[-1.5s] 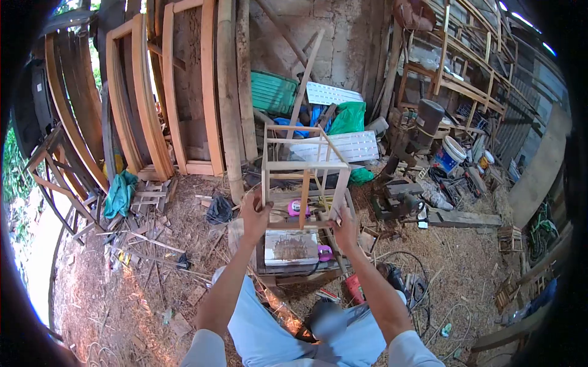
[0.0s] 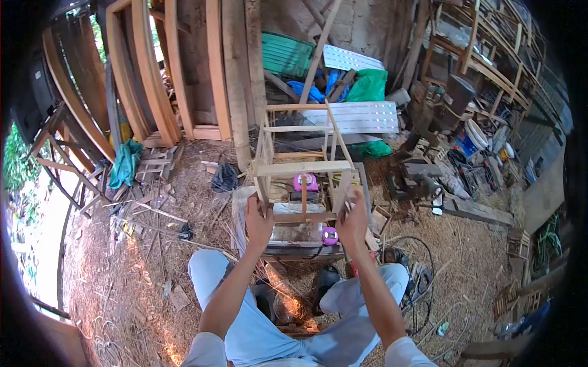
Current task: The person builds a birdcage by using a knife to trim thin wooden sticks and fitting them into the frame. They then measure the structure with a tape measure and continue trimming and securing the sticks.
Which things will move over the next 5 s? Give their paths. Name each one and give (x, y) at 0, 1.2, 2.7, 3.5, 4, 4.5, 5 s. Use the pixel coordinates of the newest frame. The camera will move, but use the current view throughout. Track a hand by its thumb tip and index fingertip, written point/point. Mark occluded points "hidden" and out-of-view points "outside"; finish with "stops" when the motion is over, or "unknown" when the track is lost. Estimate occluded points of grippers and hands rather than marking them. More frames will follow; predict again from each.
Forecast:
black-handled knife: hidden (288, 280) (381, 209) (371, 218) (352, 215) (376, 219) (332, 238)
thin wooden stick: hidden (249, 263) (340, 236) (317, 214) (300, 210) (333, 232) (314, 238)
left hand: (269, 205)/(261, 194) (269, 293)/(266, 291) (331, 241)/(333, 236) (293, 225)/(295, 220) (257, 219)/(269, 212) (313, 247)/(316, 241) (313, 237)/(316, 235)
right hand: (344, 207)/(357, 190) (288, 285)/(291, 281) (379, 194)/(380, 196) (361, 203)/(360, 200) (345, 199)/(342, 199) (367, 204)/(368, 205) (330, 232)/(324, 221)

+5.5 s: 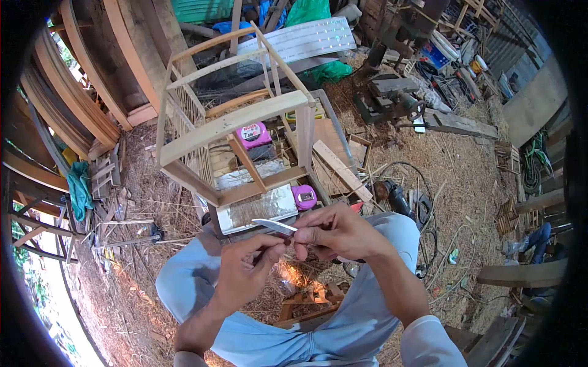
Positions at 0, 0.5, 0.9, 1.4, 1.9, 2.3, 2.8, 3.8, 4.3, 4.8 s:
black-handled knife: (299, 234) (300, 236) (316, 231) (313, 231) (334, 225) (340, 218) (335, 222) (344, 208) (345, 211) (350, 204)
left hand: (283, 249)/(285, 243) (282, 250)/(282, 243) (278, 247)/(279, 242) (276, 238)/(277, 232) (271, 253)/(278, 249) (267, 258)/(271, 253) (273, 243)/(275, 239) (273, 255)/(277, 251) stops
right hand: (298, 232)/(285, 236) (299, 235)/(293, 248) (309, 219)/(295, 223) (302, 227)/(279, 215) (322, 217)/(311, 228) (331, 219)/(321, 230) (325, 204)/(305, 194) (334, 192)/(323, 206) (336, 201)/(325, 210) (338, 193)/(330, 198)

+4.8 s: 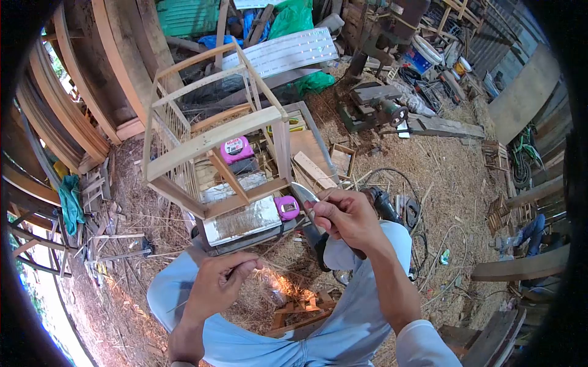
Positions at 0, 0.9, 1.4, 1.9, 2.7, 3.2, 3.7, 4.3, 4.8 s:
black-handled knife: (327, 212) (321, 219) (380, 197) (361, 192) (312, 221) (326, 209) (371, 181) (332, 204) (308, 216)
thin wooden stick: (259, 260) (252, 244) (231, 238) (240, 238) (256, 254) (253, 258) (226, 234) (245, 239) (250, 238)
left hand: (252, 264)/(258, 259) (244, 250)/(247, 243) (222, 242)/(227, 238) (234, 239)/(236, 237) (248, 256)/(252, 250) (246, 260)/(249, 254) (225, 237)/(228, 235) (238, 244)/(243, 232) (243, 246)/(247, 236)
right hand: (315, 202)/(308, 207) (312, 202)/(299, 213) (390, 158)/(368, 164) (362, 167)/(341, 166) (311, 215)/(295, 222) (321, 211)/(312, 218) (380, 160)/(358, 164) (331, 186)/(311, 182) (301, 207)/(285, 216)

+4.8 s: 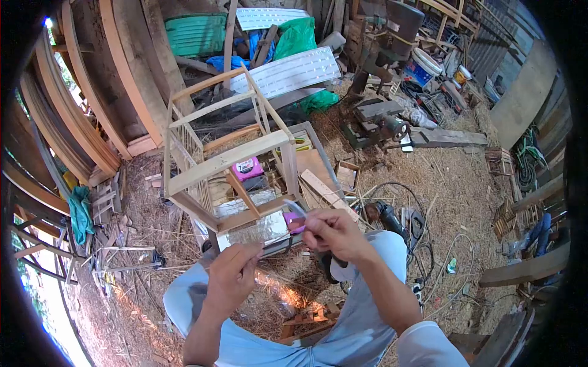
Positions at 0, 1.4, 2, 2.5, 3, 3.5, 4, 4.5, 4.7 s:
black-handled knife: (314, 227) (339, 219) (382, 202) (320, 224) (346, 212) (288, 236) (332, 226) (360, 208) (331, 223)
thin wooden stick: (262, 247) (255, 248) (239, 240) (258, 239) (258, 252) (257, 245) (249, 253) (233, 241) (246, 235)
left hand: (255, 254)/(260, 245) (246, 253)/(252, 243) (236, 245)/(239, 238) (248, 247)/(255, 239) (249, 258)/(253, 251) (254, 252)/(258, 244) (246, 261)/(249, 256) (232, 247)/(233, 241) (245, 239)/(244, 233)
right hand: (307, 218)/(293, 227) (329, 207)/(315, 215) (388, 175)/(374, 168) (312, 209)/(299, 212) (337, 199)/(327, 201) (280, 230)/(267, 234) (318, 210)/(308, 215) (366, 174)/(357, 184) (330, 193)/(317, 205)

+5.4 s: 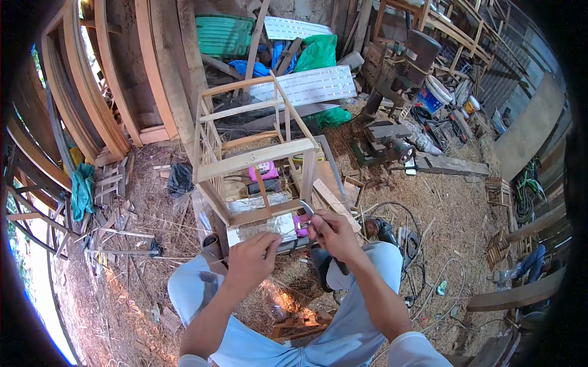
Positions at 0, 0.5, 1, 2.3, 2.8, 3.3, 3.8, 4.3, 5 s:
black-handled knife: (322, 231) (332, 241) (332, 234) (317, 217) (309, 217) (303, 213) (298, 218) (299, 215) (342, 210)
thin wooden stick: (279, 237) (281, 241) (279, 233) (262, 209) (257, 207) (249, 203) (248, 204) (248, 206) (265, 230)
left hand: (278, 242)/(278, 238) (277, 243)/(278, 237) (273, 240)/(276, 233) (214, 222)/(219, 216) (214, 217)/(216, 211) (210, 212)/(206, 209) (208, 214)/(205, 209) (210, 215)/(207, 211) (253, 241)/(250, 234)
right hand: (312, 216)/(302, 221) (331, 209)/(305, 214) (313, 217)/(310, 212) (320, 181)/(309, 187) (309, 181)/(302, 192) (302, 178)/(294, 189) (297, 181)/(292, 190) (297, 180)/(291, 189) (348, 181)/(341, 184)

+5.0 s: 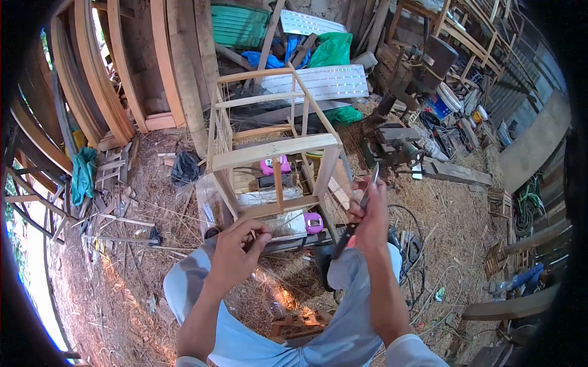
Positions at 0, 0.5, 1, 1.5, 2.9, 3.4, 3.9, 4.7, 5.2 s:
black-handled knife: (361, 209) (312, 247) (322, 249) (315, 261) (316, 247) (336, 225) (313, 245) (316, 235) (323, 241)
thin wooden stick: (280, 226) (282, 254) (291, 255) (290, 266) (288, 254) (289, 255) (283, 250) (287, 239) (300, 254)
left hand: (266, 236)/(264, 230) (296, 253)/(300, 246) (299, 257)/(302, 254) (305, 266)/(309, 262) (300, 251)/(304, 246) (301, 248)/(305, 246) (298, 247)/(302, 241) (291, 238)/(298, 220) (311, 253)/(316, 236)
right hand: (369, 180)/(361, 183) (309, 247)/(292, 243) (320, 249)/(307, 250) (315, 259)/(302, 255) (317, 244)/(310, 232) (336, 224)/(336, 213) (311, 246)/(305, 232) (314, 238)/(313, 224) (321, 231)/(329, 228)

